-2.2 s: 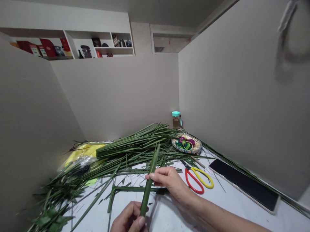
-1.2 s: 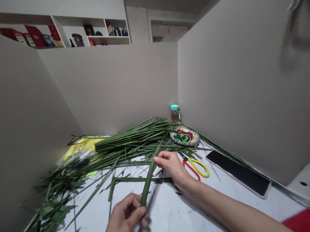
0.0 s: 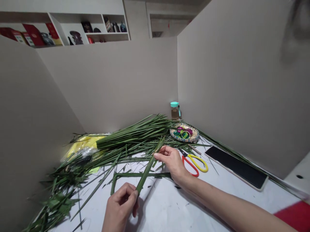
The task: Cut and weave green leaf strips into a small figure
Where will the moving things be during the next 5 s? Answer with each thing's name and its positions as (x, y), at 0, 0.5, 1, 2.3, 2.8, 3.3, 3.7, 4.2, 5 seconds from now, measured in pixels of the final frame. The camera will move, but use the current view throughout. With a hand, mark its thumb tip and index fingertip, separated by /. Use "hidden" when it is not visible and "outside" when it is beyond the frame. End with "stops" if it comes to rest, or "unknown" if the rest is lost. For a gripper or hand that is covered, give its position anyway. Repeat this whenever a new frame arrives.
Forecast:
red and yellow handled scissors: (192, 161) (192, 161) (192, 161) (192, 161) (189, 165) (193, 162) (209, 162) (187, 184) (185, 187)
folded green leaf strip: (149, 168) (149, 165) (146, 164) (147, 180) (144, 175) (143, 174) (140, 174) (147, 179) (153, 183)
left hand: (139, 187)/(134, 205) (139, 184)/(133, 204) (133, 180)/(130, 186) (156, 166)/(155, 179) (151, 162)/(153, 174) (149, 163)/(149, 174) (147, 163)/(148, 173) (153, 166)/(156, 174) (162, 171)/(164, 180)
right hand: (155, 149)/(154, 151) (155, 148)/(155, 150) (159, 144)/(159, 146) (151, 163)/(157, 158) (177, 155)/(178, 153) (191, 160)/(191, 157) (202, 161)/(198, 154) (181, 190)/(177, 177) (173, 189)/(175, 185)

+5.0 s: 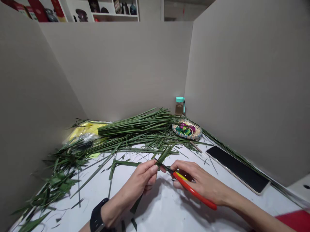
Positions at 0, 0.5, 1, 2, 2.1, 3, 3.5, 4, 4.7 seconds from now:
red and yellow handled scissors: (184, 182) (188, 175) (177, 206) (170, 204) (171, 202) (194, 160) (199, 162) stops
folded green leaf strip: (151, 174) (139, 194) (134, 186) (139, 192) (140, 192) (135, 182) (134, 183) (134, 188) (135, 190)
left hand: (161, 164)/(163, 172) (157, 157)/(159, 166) (140, 146)/(141, 152) (145, 154)/(146, 160) (144, 155)/(144, 160) (136, 144)/(137, 149) (128, 147)/(129, 153) (128, 155)/(130, 159) (130, 157)/(134, 159)
right hand: (171, 182)/(173, 179) (176, 173)/(181, 177) (181, 212)/(171, 207) (167, 200)/(172, 210) (167, 198)/(172, 209) (195, 159)/(191, 155) (145, 181)/(144, 183) (134, 186)/(135, 192) (135, 183)/(139, 190)

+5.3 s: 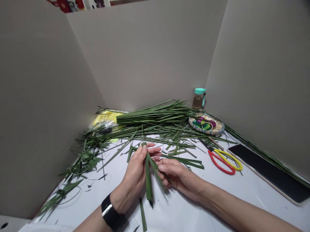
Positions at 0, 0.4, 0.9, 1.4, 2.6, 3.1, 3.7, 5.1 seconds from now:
folded green leaf strip: (155, 168) (158, 170) (156, 158) (166, 139) (165, 153) (164, 154) (166, 155) (167, 157)
green leaf strip: (148, 182) (150, 182) (144, 180) (160, 178) (162, 180) stops
left hand: (149, 143)/(153, 144) (150, 144)/(154, 145) (151, 145)/(154, 148) (166, 177)/(162, 182) (163, 162)/(157, 168) (161, 160)/(161, 172) (163, 162)/(164, 174) (164, 164)/(163, 179)
right hand: (157, 168)/(159, 173) (157, 172)/(158, 173) (161, 160)/(164, 164) (170, 142)/(175, 149) (168, 151)/(169, 139) (167, 151)/(170, 153) (167, 148)/(169, 150) (165, 156)/(170, 161)

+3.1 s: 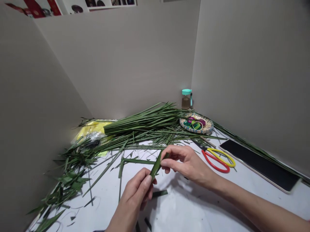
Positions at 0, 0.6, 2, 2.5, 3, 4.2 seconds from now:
folded green leaf strip: (156, 166) (159, 166) (160, 169) (159, 178) (157, 201) (158, 197)
left hand: (154, 173)/(155, 186) (156, 175)/(159, 188) (158, 177)/(158, 195) (161, 183)/(167, 196) (160, 184)/(166, 207) (163, 184)/(166, 196)
right hand: (159, 162)/(162, 164) (159, 159)/(162, 160) (157, 170)/(163, 173) (163, 167)/(160, 168) (163, 204)/(153, 198) (162, 190)/(154, 183)

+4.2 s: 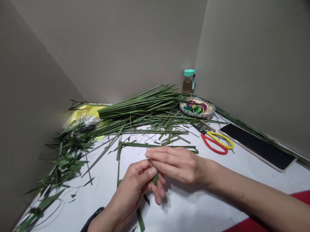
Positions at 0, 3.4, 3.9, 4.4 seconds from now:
folded green leaf strip: (155, 179) (138, 162) stops
left hand: (161, 166)/(164, 177) (144, 164)/(149, 161) stops

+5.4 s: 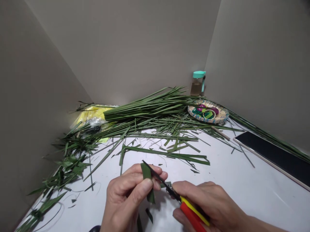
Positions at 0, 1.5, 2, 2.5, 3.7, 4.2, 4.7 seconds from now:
red and yellow handled scissors: (185, 206) (194, 184) (205, 176) (214, 169) (233, 169) stops
folded green leaf strip: (148, 179) (92, 202) (96, 192) stops
green leaf strip: hidden (145, 194) (147, 195) (151, 183) (175, 176) (171, 193) (172, 189)
left hand: (150, 178)/(160, 193) (89, 192)/(90, 200) (137, 193)/(143, 199) (147, 183)/(149, 188) (168, 172)/(167, 183) (167, 173)/(165, 185) (167, 176)/(169, 181)
right hand: (174, 207)/(173, 207) (182, 173)/(179, 165) unknown

